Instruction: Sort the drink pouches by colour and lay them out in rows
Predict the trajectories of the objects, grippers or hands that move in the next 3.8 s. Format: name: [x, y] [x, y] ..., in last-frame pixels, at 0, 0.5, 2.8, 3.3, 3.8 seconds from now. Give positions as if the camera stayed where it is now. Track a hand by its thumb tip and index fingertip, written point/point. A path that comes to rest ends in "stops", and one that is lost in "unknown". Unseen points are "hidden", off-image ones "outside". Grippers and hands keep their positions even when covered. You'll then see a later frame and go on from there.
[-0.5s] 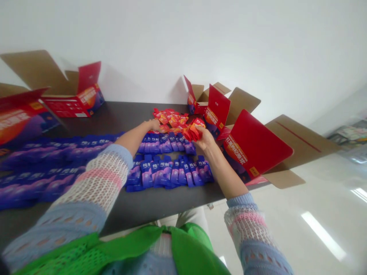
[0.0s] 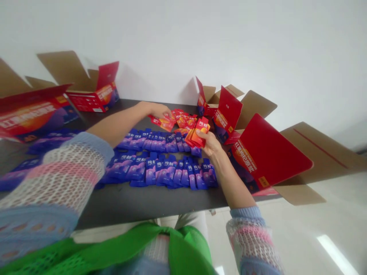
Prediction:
bunch of red-orange drink pouches: [198, 133] [196, 135] [194, 135] [177, 147] [145, 177]
left hand: [164, 117]/[168, 117] [182, 138]/[183, 132] [192, 120]/[199, 127] [172, 173]/[182, 156] [151, 192]/[153, 183]
right hand: [194, 131]/[197, 128] [190, 136]/[193, 133] [189, 133]/[197, 126] [164, 157]/[175, 149] [132, 198]/[148, 178]

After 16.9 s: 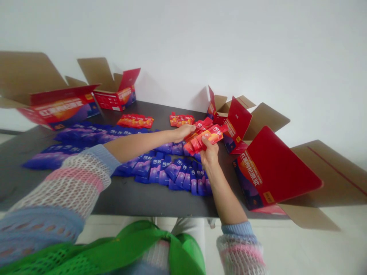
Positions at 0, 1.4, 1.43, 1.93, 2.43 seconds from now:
bunch of red-orange drink pouches: [204, 136] [166, 172] [166, 174] [158, 184] [157, 190]
left hand: [201, 126]/[200, 131] [163, 190]/[166, 170] [162, 192]/[166, 171] [163, 207]/[161, 175] unknown
right hand: [202, 136]/[207, 135] [149, 186]/[169, 169] [148, 188]/[170, 170] [143, 202]/[165, 178] [145, 205]/[165, 178]

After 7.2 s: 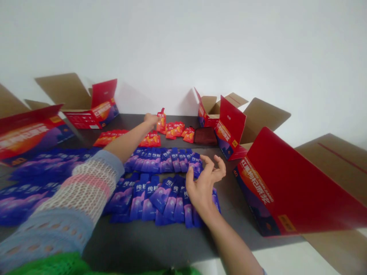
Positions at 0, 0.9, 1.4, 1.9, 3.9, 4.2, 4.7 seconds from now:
bunch of red-orange drink pouches: [161, 121] [209, 159] [219, 155] [216, 157] [220, 157] [209, 164] [203, 166]
left hand: [163, 118]/[157, 118] [194, 129]/[189, 133] [191, 139]/[187, 134] [190, 137]/[188, 136] [190, 143]/[190, 145] [199, 166]/[199, 167] [174, 135]/[171, 135]
right hand: [190, 169]/[200, 158] [209, 152]/[208, 156] [213, 151]/[213, 153] [207, 151]/[206, 154] [214, 147]/[212, 148] [203, 153]/[201, 153] [201, 156]/[202, 156]

